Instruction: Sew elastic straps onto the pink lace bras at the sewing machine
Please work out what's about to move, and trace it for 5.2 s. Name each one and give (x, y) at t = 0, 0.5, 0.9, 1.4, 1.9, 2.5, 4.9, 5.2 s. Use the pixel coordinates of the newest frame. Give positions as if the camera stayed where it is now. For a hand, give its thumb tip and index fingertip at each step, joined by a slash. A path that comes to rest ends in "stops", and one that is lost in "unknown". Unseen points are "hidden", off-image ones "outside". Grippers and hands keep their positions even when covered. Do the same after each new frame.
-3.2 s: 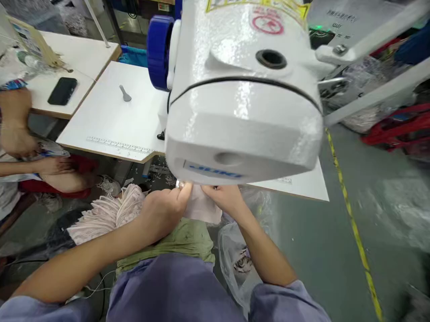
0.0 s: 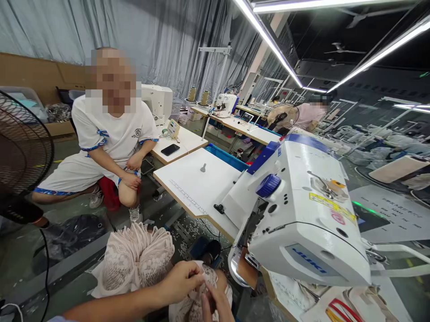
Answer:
pink lace bra: (198, 295) (214, 294) (226, 307) (230, 305) (234, 300) (227, 300) (211, 309) (237, 307)
red and yellow scissors: (344, 309) (344, 309) (344, 309) (333, 312) outside (232, 317) hidden (334, 315)
left hand: (204, 277)/(199, 281) (209, 274)/(203, 284) (216, 273)/(201, 280) (220, 274)/(211, 282) (225, 274)/(221, 286) (223, 280)/(223, 290) (224, 293)/(211, 283) (256, 307)/(244, 317)
right hand: (202, 292)/(201, 282) (208, 282)/(205, 277) (300, 312)/(285, 287) (340, 315)/(340, 303) outside outside/(235, 309) unknown

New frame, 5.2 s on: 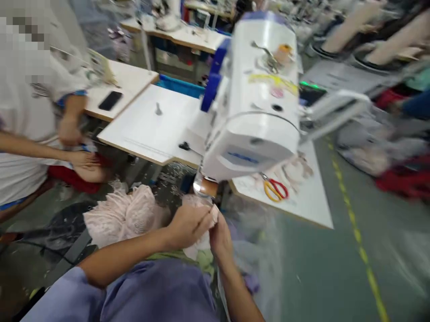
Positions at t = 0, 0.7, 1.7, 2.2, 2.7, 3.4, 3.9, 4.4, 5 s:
pink lace bra: (200, 224) (218, 201) (216, 201) (207, 197) (211, 200) (209, 204) (209, 215) (207, 220) (197, 214)
left hand: (213, 217)/(206, 226) (206, 193)/(210, 188) (205, 188)/(205, 188) (198, 186)/(199, 186) (200, 187)/(203, 188) (199, 189)/(203, 189) (204, 230)/(203, 221) (196, 223)/(194, 226) (183, 190)/(177, 180)

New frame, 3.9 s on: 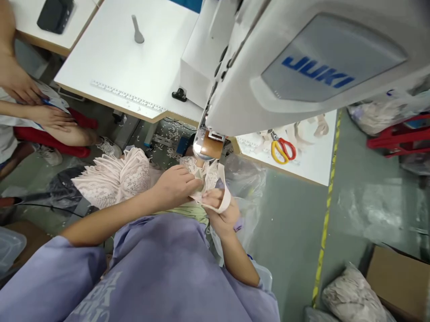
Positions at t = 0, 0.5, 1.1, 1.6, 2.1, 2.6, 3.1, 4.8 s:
pink lace bra: (205, 179) (202, 184) (191, 177) (203, 193) (196, 186) (195, 200) (189, 200) (204, 179)
pink elastic strap: hidden hidden hidden hidden (380, 113) (216, 177) (202, 179) (215, 155)
left hand: (199, 194)/(198, 185) (190, 188)/(188, 190) (174, 152)/(167, 141) (207, 189)/(197, 192) (196, 170)/(184, 178) (202, 190)/(202, 183) (202, 191)/(186, 198) (204, 163)/(212, 156)
right hand: (203, 206)/(201, 202) (203, 212)/(197, 210) (217, 199)/(215, 200) (290, 121)/(289, 126) (385, 108)/(376, 112) (208, 182)/(213, 169) (202, 178)/(194, 179) unknown

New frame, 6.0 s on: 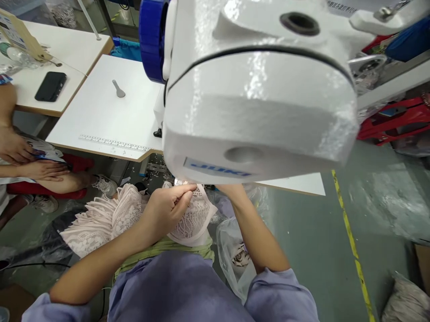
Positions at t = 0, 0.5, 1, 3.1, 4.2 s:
pink lace bra: (193, 215) (191, 209) (193, 203) (191, 200) (185, 201)
left hand: (189, 194)/(197, 187) (182, 195)/(188, 190) (179, 196)/(184, 191) (181, 196)/(173, 174) (159, 180)/(164, 180)

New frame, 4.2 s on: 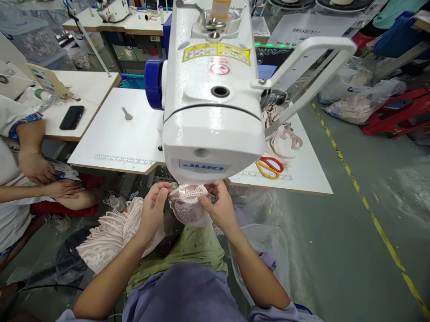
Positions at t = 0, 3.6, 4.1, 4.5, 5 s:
pink lace bra: (190, 205) hidden hidden (171, 222) (176, 218)
pink elastic strap: hidden hidden hidden (184, 230) (178, 242)

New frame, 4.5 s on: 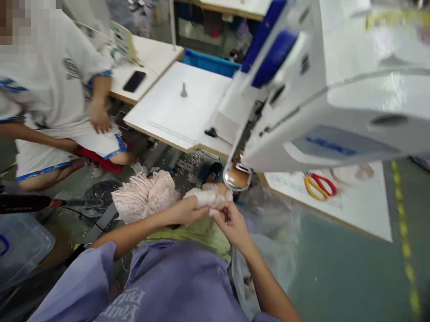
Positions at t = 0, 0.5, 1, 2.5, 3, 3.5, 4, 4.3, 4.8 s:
pink lace bra: (207, 197) (215, 194) (217, 194) (221, 193) (226, 196) (225, 194) (232, 197) (223, 172) (223, 170)
pink elastic strap: (218, 207) (213, 215) (221, 207) (231, 208) (217, 212) (218, 212) (258, 201) (259, 177) (256, 177)
left hand: (210, 211)/(205, 208) (220, 199)/(219, 197) (220, 204)/(218, 202) (224, 204)/(221, 206) (230, 206)/(222, 209) (234, 202)/(228, 201) (198, 189)/(213, 174) (221, 207)/(232, 180) (220, 191)/(236, 183)
right hand: (217, 213)/(219, 212) (223, 207)/(219, 203) (224, 205)/(222, 205) (231, 209)/(232, 207) (229, 209)/(228, 213) (232, 205)/(228, 206) (252, 205)/(244, 202) (258, 181)/(266, 188) (253, 180)/(263, 185)

